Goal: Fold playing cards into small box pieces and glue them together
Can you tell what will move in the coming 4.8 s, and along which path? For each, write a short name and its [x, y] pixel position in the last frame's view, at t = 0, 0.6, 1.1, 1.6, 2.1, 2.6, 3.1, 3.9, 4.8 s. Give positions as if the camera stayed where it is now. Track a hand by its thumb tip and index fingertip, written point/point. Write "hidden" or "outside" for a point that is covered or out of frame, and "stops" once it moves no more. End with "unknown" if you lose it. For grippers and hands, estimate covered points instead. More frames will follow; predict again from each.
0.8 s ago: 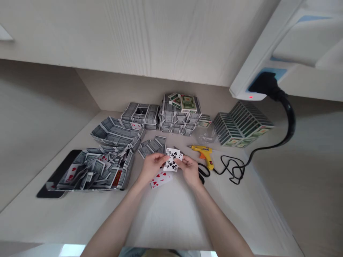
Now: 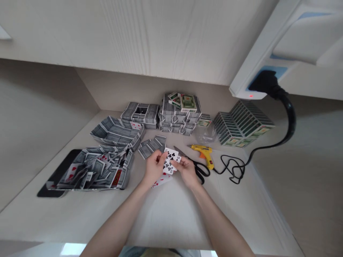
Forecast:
left hand: [167, 154]/[162, 163] [169, 157]/[170, 157] [168, 158]/[165, 163] [169, 156]/[166, 162] [168, 155]/[165, 161] [167, 154]/[165, 159] [168, 156]/[167, 158] [170, 160]/[171, 160] [167, 159]/[167, 160]
right hand: [173, 162]/[172, 161] [178, 157]/[178, 154] [176, 158]/[176, 156] [174, 160]/[175, 159] [172, 162]/[173, 162] [172, 161]/[171, 161] [175, 160]/[172, 159] [179, 157]/[176, 156] [176, 159]/[173, 160]

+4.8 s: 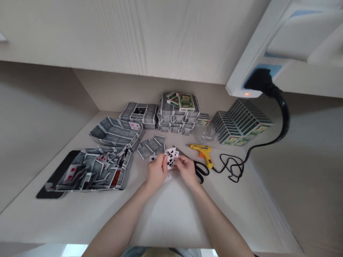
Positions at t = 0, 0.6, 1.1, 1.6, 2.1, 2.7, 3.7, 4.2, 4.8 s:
left hand: [166, 158]/[167, 160] [168, 160]/[169, 162] [170, 162]/[171, 163] [168, 161]/[169, 163] [166, 158]/[167, 160] [169, 156]/[169, 161] [168, 154]/[170, 155] [168, 156]/[169, 152] [167, 156]/[168, 157]
right hand: [175, 158]/[172, 159] [175, 159]/[172, 160] [175, 162]/[172, 164] [174, 164]/[173, 167] [175, 162]/[173, 162] [177, 158]/[179, 164] [174, 161]/[175, 165] [177, 157]/[176, 157] [178, 158]/[176, 157]

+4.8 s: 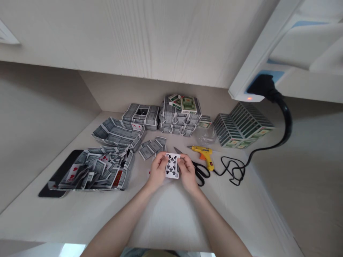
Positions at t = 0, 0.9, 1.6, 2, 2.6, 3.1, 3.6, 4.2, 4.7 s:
left hand: [168, 157]/[169, 158] [168, 158]/[171, 157] [166, 159]/[170, 161] [168, 161]/[172, 163] [171, 158]/[171, 158] [170, 159]/[170, 162] [172, 162]/[170, 165] [171, 157]/[168, 164] [169, 157]/[166, 159]
right hand: [180, 160]/[177, 159] [179, 160]/[177, 159] [178, 161]/[177, 161] [177, 160]/[176, 166] unknown

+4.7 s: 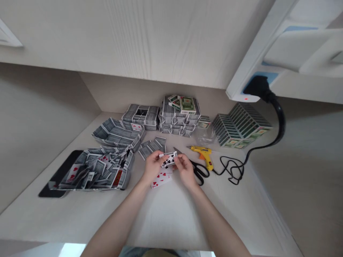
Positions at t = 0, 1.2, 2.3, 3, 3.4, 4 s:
ten of clubs playing card: [169, 159] [170, 161] [171, 162] [171, 164] [171, 165] [169, 167]

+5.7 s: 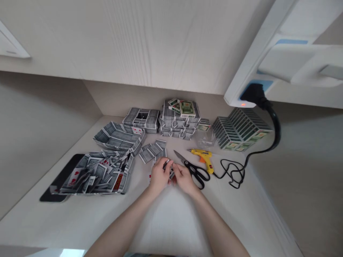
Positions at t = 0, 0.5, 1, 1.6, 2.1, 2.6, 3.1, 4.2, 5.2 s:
ten of clubs playing card: [170, 171] [168, 171] [169, 171] [168, 174] [173, 163] [172, 165] [173, 159] [174, 162] [174, 167]
left hand: [171, 163]/[171, 164] [170, 160]/[171, 164] [170, 162]/[167, 168] [171, 161]/[166, 170] [169, 158]/[168, 165] [169, 160]/[168, 165] [171, 162]/[168, 160] [171, 163]/[170, 154] [165, 159]/[169, 156]
right hand: [173, 165]/[170, 173] [172, 168]/[168, 173] [173, 167]/[173, 177] [172, 168]/[174, 180] [178, 162]/[175, 164] [174, 165]/[175, 170] [177, 163]/[178, 162] [178, 162]/[176, 162] [175, 162]/[171, 165]

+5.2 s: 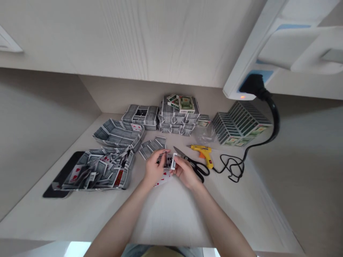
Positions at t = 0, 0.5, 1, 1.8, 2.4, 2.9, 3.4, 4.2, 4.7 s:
ten of clubs playing card: [174, 162] [177, 159] [181, 155] [178, 159] [174, 160] stops
black-suit playing card: [163, 158] [167, 154] [167, 162] [168, 164] [169, 165] [171, 164] [170, 163] [169, 165] [167, 164]
left hand: [164, 155]/[168, 152] [161, 153]/[159, 149] [176, 164]/[173, 157] [170, 167]/[173, 152] [170, 168]/[174, 153] [171, 168]/[176, 152] [172, 168]/[175, 152] [177, 171]/[175, 152] [176, 170]/[173, 151]
right hand: [175, 158]/[171, 160] [181, 154]/[174, 155] [185, 153]/[183, 152] [179, 156]/[178, 150] [175, 159]/[175, 152] [175, 159]/[174, 154] [174, 159]/[176, 152] [174, 159]/[170, 162] [173, 160]/[169, 160]

